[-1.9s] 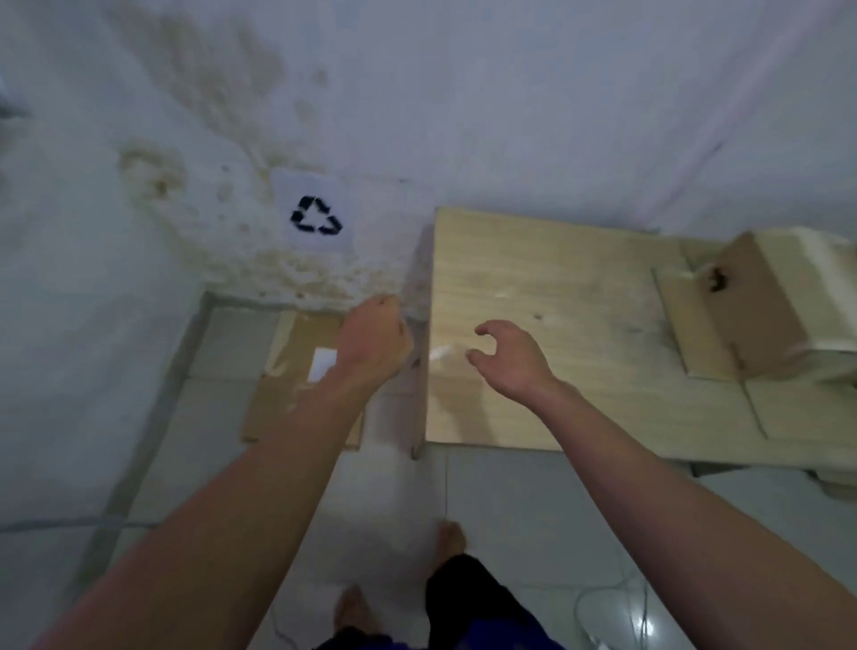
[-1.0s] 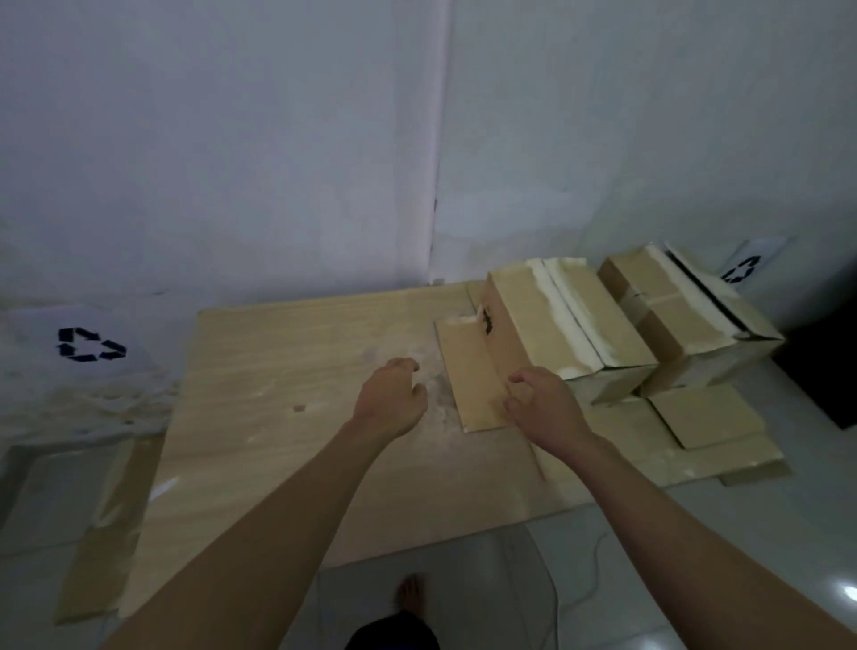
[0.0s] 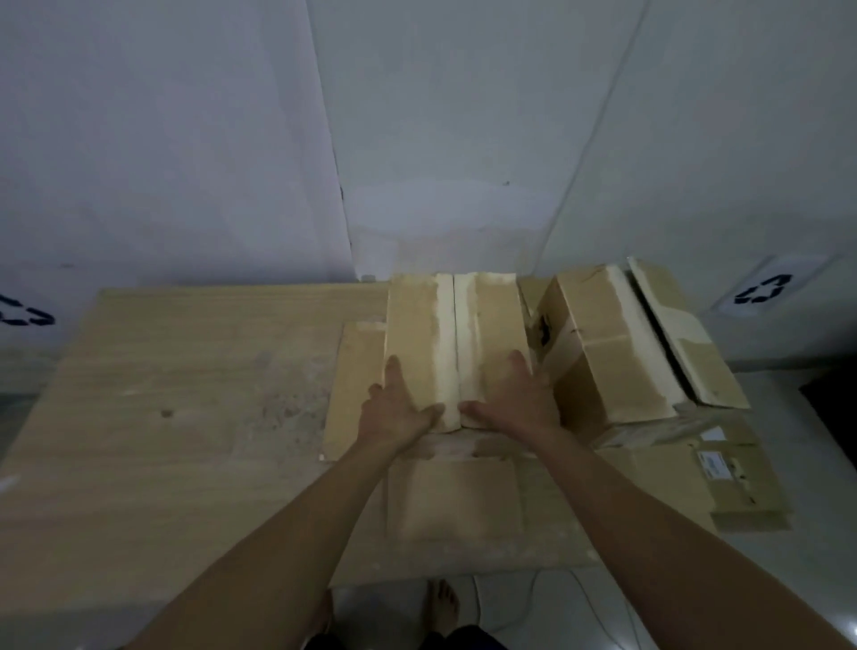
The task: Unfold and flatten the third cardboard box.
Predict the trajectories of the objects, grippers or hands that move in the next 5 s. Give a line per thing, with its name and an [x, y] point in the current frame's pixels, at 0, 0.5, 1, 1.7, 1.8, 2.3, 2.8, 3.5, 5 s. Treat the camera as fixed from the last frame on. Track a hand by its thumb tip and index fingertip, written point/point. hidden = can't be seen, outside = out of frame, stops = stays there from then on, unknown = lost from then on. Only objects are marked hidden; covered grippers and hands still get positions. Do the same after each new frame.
cardboard box with white labels: [453, 375] [381, 381] [378, 381] [400, 372] [392, 366] [379, 376] [384, 388] [378, 389] [313, 385]
left hand: [444, 407]/[389, 357] [372, 420]/[323, 380] [366, 419]/[322, 370] [381, 397]/[334, 351] [347, 380]/[319, 342] [281, 438]/[274, 405] [302, 404]/[286, 370] [315, 348]/[295, 289] [396, 418]/[377, 371]
right hand: [455, 406]/[508, 358] [382, 444]/[440, 351] [370, 423]/[427, 358] [464, 398]/[456, 369] [437, 384]/[428, 343] [339, 403]/[348, 362] [324, 481]/[324, 451] [368, 313]/[362, 292] [408, 412]/[440, 401]

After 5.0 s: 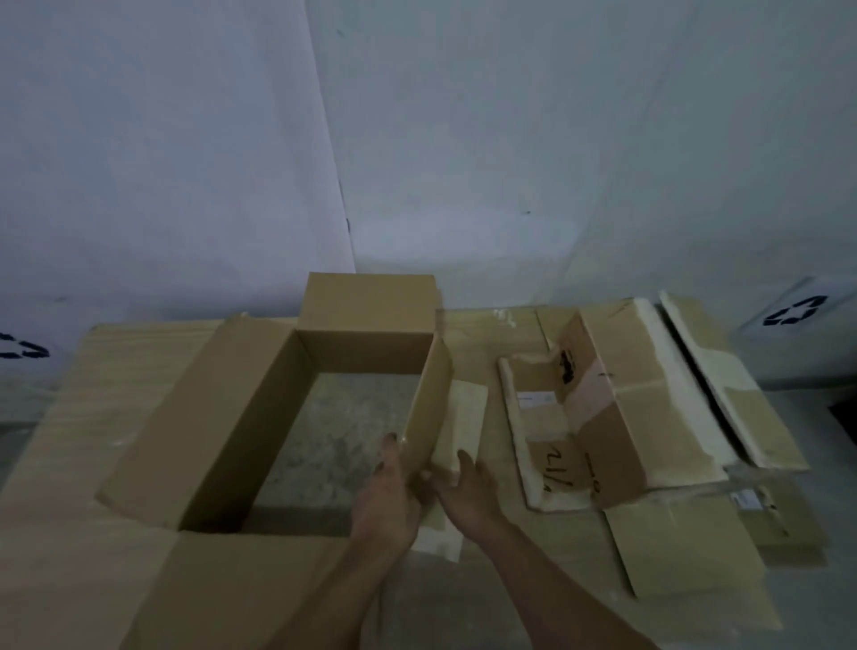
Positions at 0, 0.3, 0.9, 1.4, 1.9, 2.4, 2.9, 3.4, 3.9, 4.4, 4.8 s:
cardboard box with white labels: [319, 436] [295, 433] [297, 425] [352, 413] [268, 451] [264, 438] [279, 438] [249, 446] [251, 485] [270, 535] [301, 478]
left hand: [413, 483]/[390, 427] [387, 464]/[363, 424] [389, 425]/[361, 384] [347, 305]/[329, 293] [228, 421]/[229, 416] [202, 412]/[205, 401] [243, 435]/[206, 397] [167, 479]/[156, 473] [120, 569]/[55, 579] outside outside/[181, 648]
right hand: [425, 472]/[458, 452] [423, 484]/[461, 478] [425, 445]/[426, 441] [424, 314]/[435, 352] [265, 407]/[298, 426] [244, 420]/[314, 360] [342, 429]/[320, 357] [243, 541]/[269, 428] [317, 545]/[275, 481] [336, 647]/[287, 588] outside/[323, 573]

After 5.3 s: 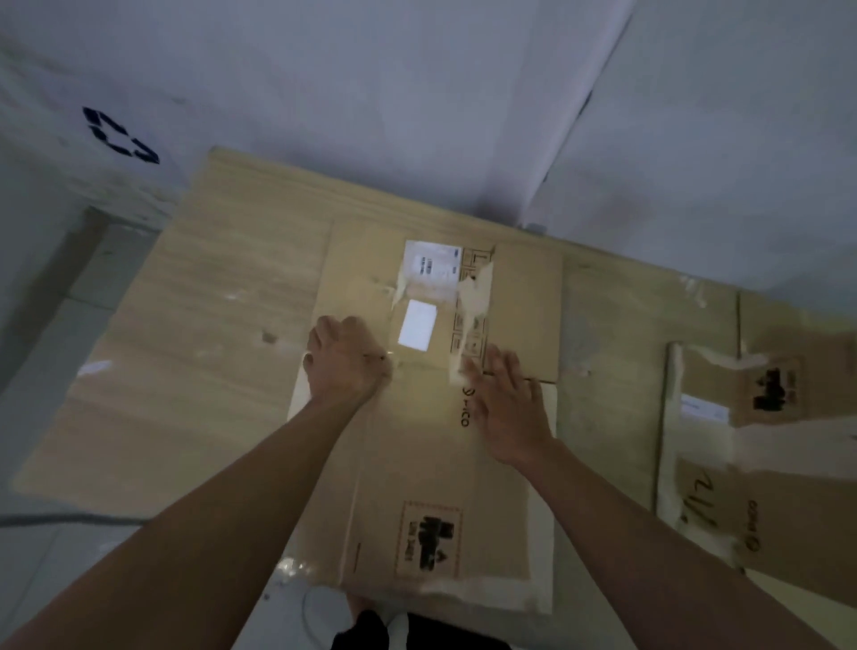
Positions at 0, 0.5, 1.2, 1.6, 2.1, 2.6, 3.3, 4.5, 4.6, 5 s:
cardboard box with white labels: [426, 395] [428, 392] [412, 400] [300, 426] outside outside outside [2, 304] [56, 318] [148, 325]
left hand: [379, 359]/[356, 331] [384, 354]/[322, 308] [358, 351]/[297, 291] [189, 341]/[47, 263] outside outside outside outside outside/[4, 263] [106, 302]/[115, 277]
right hand: [475, 395]/[468, 356] [471, 389]/[544, 326] [469, 372]/[551, 318] [377, 354]/[500, 250] outside/[143, 14] outside outside [81, 309]/[99, 275] [123, 322]/[140, 292] [203, 322]/[220, 304]

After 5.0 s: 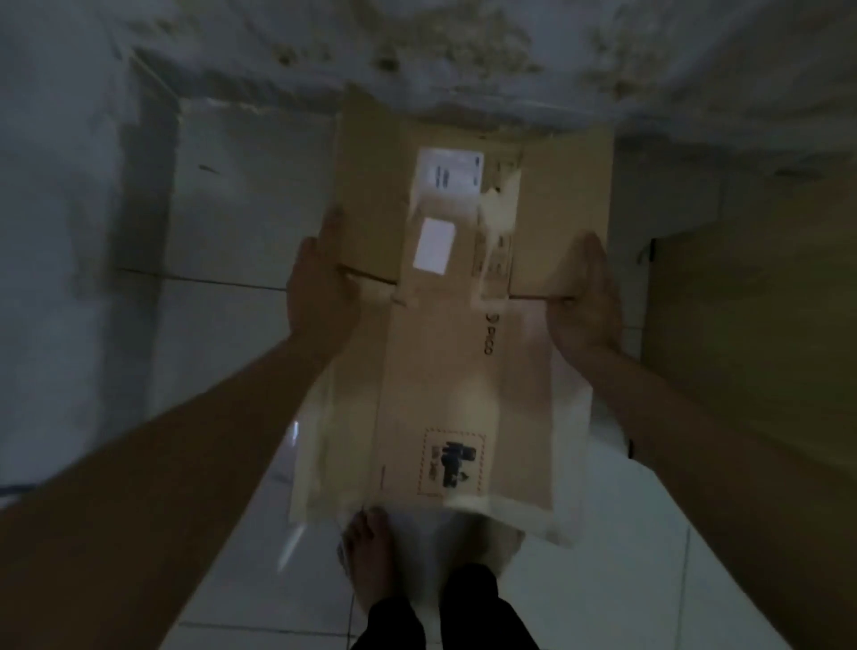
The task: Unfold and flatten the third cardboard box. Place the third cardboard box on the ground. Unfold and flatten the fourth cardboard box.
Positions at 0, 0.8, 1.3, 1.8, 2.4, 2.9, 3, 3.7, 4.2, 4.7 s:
cardboard box with white labels: [450, 319] [434, 270] [435, 289] [435, 289] [435, 289] [435, 289] [435, 289] [435, 289] hidden hidden
left hand: [330, 279]/[327, 210] [368, 272]/[321, 236] [373, 354]/[346, 309] unknown
right hand: [563, 286]/[598, 236] [482, 321]/[532, 260] [446, 402]/[483, 333] outside/[665, 609] unknown

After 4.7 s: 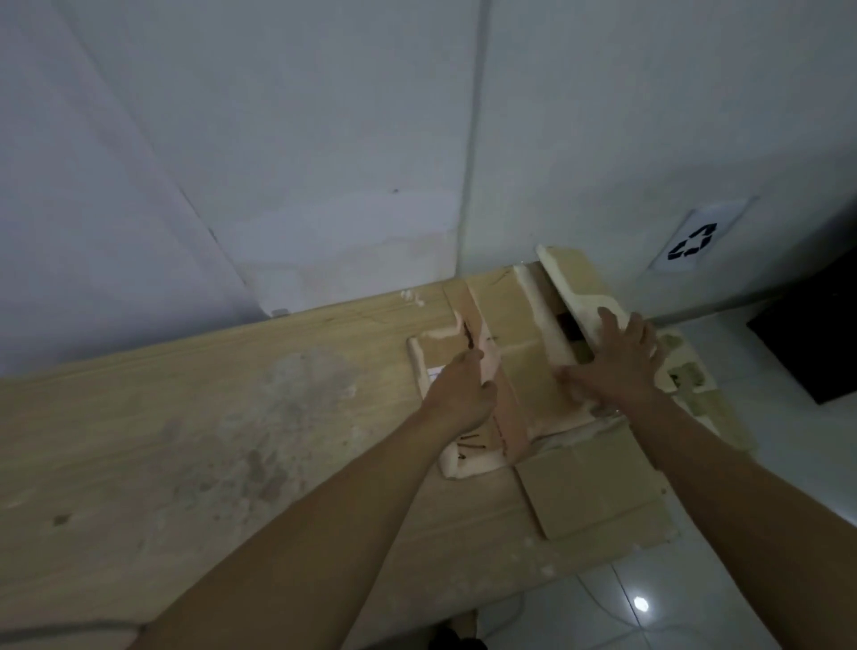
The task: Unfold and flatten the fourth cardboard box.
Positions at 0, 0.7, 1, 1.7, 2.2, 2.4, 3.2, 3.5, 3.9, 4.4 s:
cardboard box with handwritten numbers: [549, 362] [452, 388] [356, 415] [296, 434] [291, 425] [293, 422] [313, 426] [319, 415] [312, 440] [314, 446]
left hand: [490, 379]/[477, 348] [441, 381]/[409, 346] [322, 422]/[281, 395] [237, 489]/[167, 430] [119, 463]/[139, 421] [46, 485]/[57, 478] [176, 511]/[173, 503] [178, 478]/[138, 436] [184, 418]/[151, 358] [199, 423]/[153, 375]
right hand: [554, 372]/[603, 314] [468, 392]/[521, 349] [341, 434]/[400, 373] [321, 412]/[340, 351] [313, 440]/[303, 392] [214, 456]/[220, 423] [227, 570]/[240, 549] [219, 492]/[233, 452] [238, 395]/[224, 345] [243, 308]/[228, 262]

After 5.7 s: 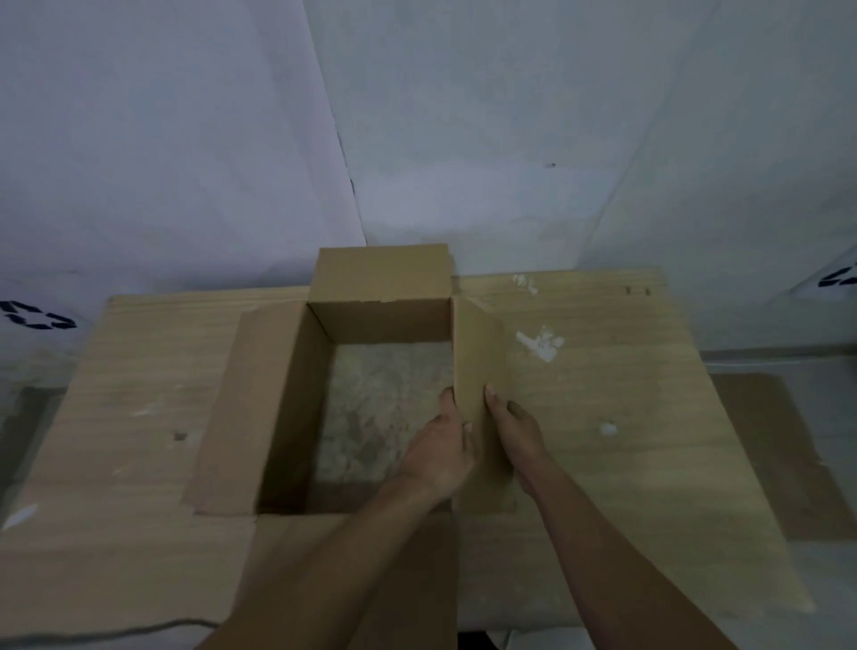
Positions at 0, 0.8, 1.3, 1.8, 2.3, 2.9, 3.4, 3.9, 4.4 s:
cardboard box with handwritten numbers: [372, 402] [222, 412] [235, 482] [218, 461] [348, 473] [377, 471] [367, 438] [377, 438] [383, 510]
left hand: [471, 421]/[459, 389] [146, 291]/[188, 297] [171, 423]/[206, 416] [138, 398]/[182, 380] [320, 418]/[329, 406] [350, 426]/[319, 341] [256, 397]/[223, 368] [246, 460]/[247, 442] [227, 559]/[236, 545]
right hand: [488, 385]/[486, 404] [238, 334]/[250, 279] [206, 461]/[278, 382] [166, 429]/[278, 351] [329, 419]/[413, 369] [430, 386]/[438, 316] [319, 536]/[384, 398] [370, 545]/[385, 439] [396, 632]/[369, 558]

